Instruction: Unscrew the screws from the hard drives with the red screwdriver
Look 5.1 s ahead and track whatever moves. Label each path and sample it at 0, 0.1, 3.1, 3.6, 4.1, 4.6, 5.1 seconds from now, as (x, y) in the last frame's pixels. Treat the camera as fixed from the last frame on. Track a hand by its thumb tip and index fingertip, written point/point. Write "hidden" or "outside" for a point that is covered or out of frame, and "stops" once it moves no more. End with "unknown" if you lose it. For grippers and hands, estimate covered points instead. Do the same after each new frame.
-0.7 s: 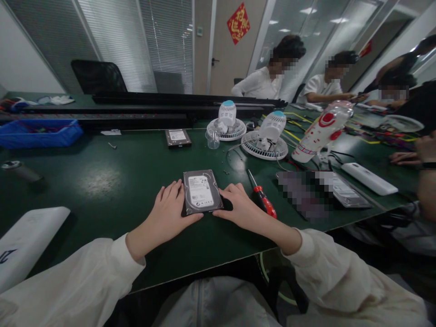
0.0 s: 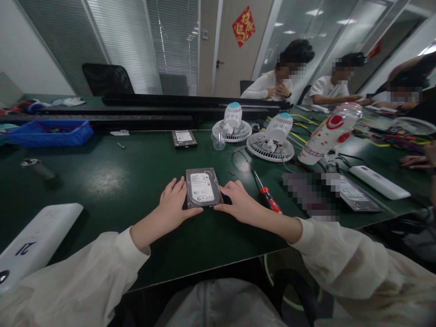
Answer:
hard drive with white label: (203, 188) (198, 184) (155, 154) stops
dark hard drive with label and handwritten mark: (353, 193) (353, 193) (353, 193) (354, 188) (355, 184) (245, 192) (212, 201)
left hand: (199, 207)/(188, 181) (196, 202)/(184, 177) (179, 200)/(156, 176) (167, 218)/(152, 194) (167, 229)/(156, 203) (212, 240)/(199, 204) (211, 241)/(199, 208)

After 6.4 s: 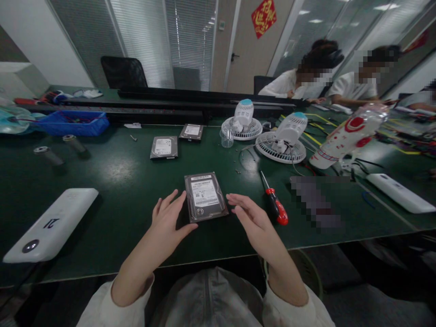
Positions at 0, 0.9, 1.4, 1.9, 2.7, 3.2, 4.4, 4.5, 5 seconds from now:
red and black screwdriver: (274, 199) (285, 194) (297, 176) (254, 129) (234, 137) (234, 138) stops
left hand: (188, 220)/(188, 191) (193, 176)/(189, 173) (199, 168)/(202, 171) (202, 175)/(205, 174) stops
right hand: (235, 204)/(228, 196) (283, 199)/(296, 197) (307, 180)/(349, 161) (240, 126)/(267, 87) (226, 137)/(236, 109) (225, 138)/(235, 110) (230, 125)/(232, 115) (230, 127)/(232, 113) (228, 127)/(231, 120)

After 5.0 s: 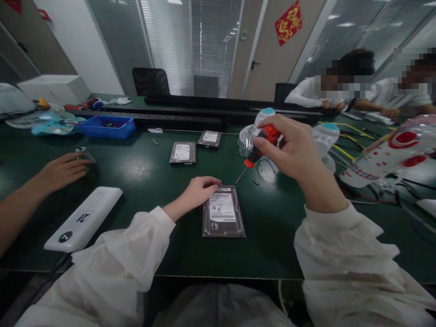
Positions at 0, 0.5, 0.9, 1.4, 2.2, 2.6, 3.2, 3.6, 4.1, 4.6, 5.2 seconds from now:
right hand: (253, 140)/(255, 132) (256, 139)/(251, 118) (257, 140)/(249, 114) (254, 141)/(249, 113) (259, 139)/(253, 111) (259, 140)/(252, 110) (255, 139)/(255, 116) (259, 133)/(259, 114) (259, 136)/(259, 117) (264, 139)/(261, 119) (256, 141)/(255, 117)

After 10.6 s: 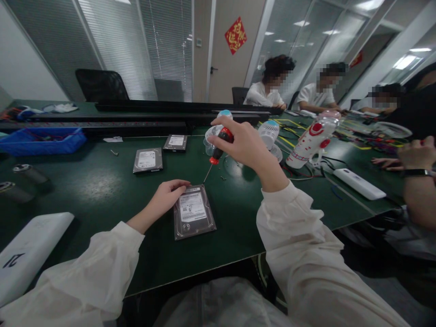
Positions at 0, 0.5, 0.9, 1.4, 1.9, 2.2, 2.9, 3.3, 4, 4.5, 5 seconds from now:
right hand: (214, 138)/(211, 126) (214, 142)/(205, 122) (213, 141)/(205, 122) (213, 139)/(204, 121) (213, 138)/(203, 116) (209, 136)/(205, 122) (214, 137)/(205, 120) (214, 137)/(206, 118) (218, 141)/(209, 124) (209, 135)/(214, 125) (212, 140)/(208, 123)

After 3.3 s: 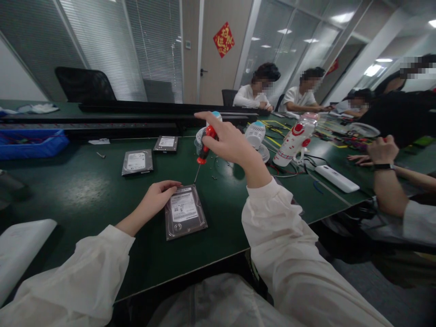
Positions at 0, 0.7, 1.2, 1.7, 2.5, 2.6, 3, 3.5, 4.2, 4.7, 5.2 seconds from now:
red and black screwdriver: (204, 152) (204, 151) (207, 152) (204, 152) (204, 154) (204, 154) (203, 153) (204, 153) (206, 152) (204, 153) (214, 147)
right hand: (202, 137)/(195, 119) (207, 141)/(198, 124) (198, 135)/(202, 125) (200, 140)/(197, 123) (203, 141)/(200, 135) (198, 138)/(202, 137) (207, 143)/(201, 131) (202, 139)/(197, 131) (198, 136)/(200, 131) (199, 138)/(199, 131) (212, 129)/(213, 126)

